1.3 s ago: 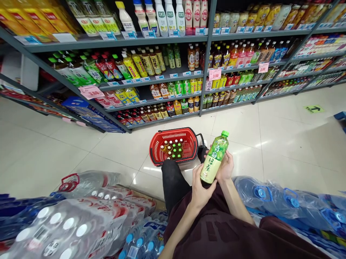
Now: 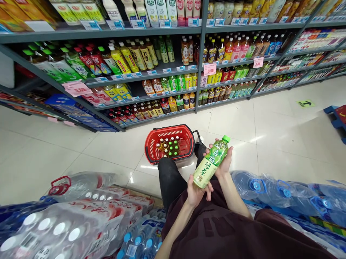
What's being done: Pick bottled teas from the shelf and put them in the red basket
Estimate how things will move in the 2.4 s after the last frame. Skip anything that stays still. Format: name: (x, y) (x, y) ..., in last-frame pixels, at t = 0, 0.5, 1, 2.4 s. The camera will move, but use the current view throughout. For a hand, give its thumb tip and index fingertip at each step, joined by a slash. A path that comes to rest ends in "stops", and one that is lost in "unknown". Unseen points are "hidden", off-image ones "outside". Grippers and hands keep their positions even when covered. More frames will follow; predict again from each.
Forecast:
left hand: (191, 174)/(211, 173) (199, 179)/(209, 170) (208, 179)/(198, 166) (203, 174)/(199, 169)
right hand: (231, 144)/(215, 140) (230, 143)/(215, 140) (211, 144)/(212, 142) (214, 146)/(212, 146)

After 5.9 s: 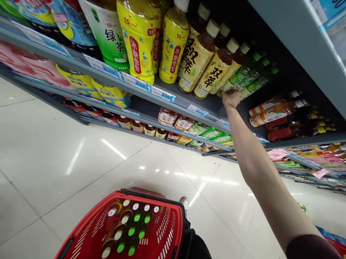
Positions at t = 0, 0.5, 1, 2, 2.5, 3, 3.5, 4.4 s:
green tea bottle with green cap: (132, 249) (132, 249) (132, 249) (139, 250) outside hidden hidden hidden

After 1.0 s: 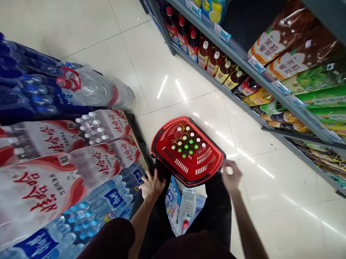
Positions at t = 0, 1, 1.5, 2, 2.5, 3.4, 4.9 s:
green tea bottle with green cap: (185, 155) (185, 156) (183, 173) outside outside outside outside
left hand: (163, 177)/(156, 169) (151, 180)/(148, 168) (153, 182)/(151, 170) (155, 196)/(156, 182) unknown
right hand: (214, 165)/(212, 163) (181, 157)/(186, 154) (182, 176)/(185, 175) outside outside outside unknown

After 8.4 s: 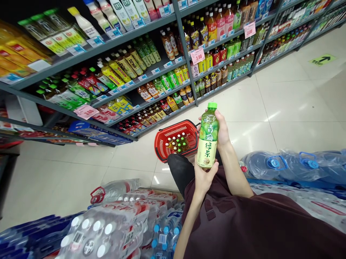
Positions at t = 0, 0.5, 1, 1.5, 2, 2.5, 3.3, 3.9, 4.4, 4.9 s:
green tea bottle with green cap: (208, 137) (208, 137) (209, 141) (210, 143) (209, 140) (208, 146) (208, 144) (188, 143) (184, 147) (187, 149)
left hand: (217, 162)/(207, 154) (213, 160)/(207, 149) (217, 165)/(201, 146) (218, 168)/(201, 145) (213, 160)/(197, 147) (194, 162)/(208, 159) (212, 168)/(205, 155) (195, 160)/(185, 150) (193, 159)/(181, 147) (192, 165)/(185, 149)
right hand: (216, 110)/(206, 112) (214, 110)/(207, 114) (213, 112)/(201, 117) (212, 113)/(204, 117) (215, 112)/(209, 114) (214, 116)/(209, 112) (211, 113)/(206, 111) (185, 129)/(187, 125) (185, 130)/(185, 127) (203, 123)/(192, 121)

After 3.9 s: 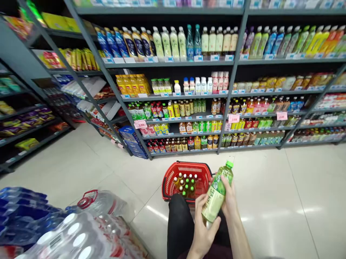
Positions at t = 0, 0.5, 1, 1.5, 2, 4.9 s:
green tea bottle with green cap: (217, 193) (213, 195) (219, 199) (226, 199) (215, 190) (196, 109)
left hand: (218, 217)/(210, 199) (213, 214)/(206, 192) (216, 221)/(210, 197) (215, 217)/(218, 203) (211, 214)/(208, 194) (175, 193)/(171, 193)
right hand: (220, 177)/(219, 173) (219, 178)/(217, 174) (239, 180)/(227, 172) (247, 181)/(232, 172) (214, 187)/(216, 185) (191, 133)/(191, 133)

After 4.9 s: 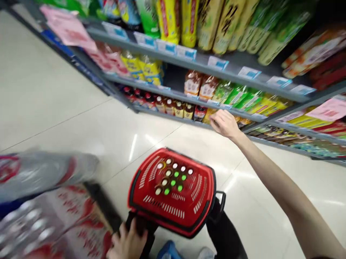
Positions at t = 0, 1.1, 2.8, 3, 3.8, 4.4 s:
yellow-label tea bottle with cream cap: (159, 190) (151, 203) hidden hidden hidden hidden
left hand: (139, 232)/(134, 223) outside/(124, 247) unknown
right hand: (211, 120)/(211, 119) (157, 203)/(153, 197) unknown

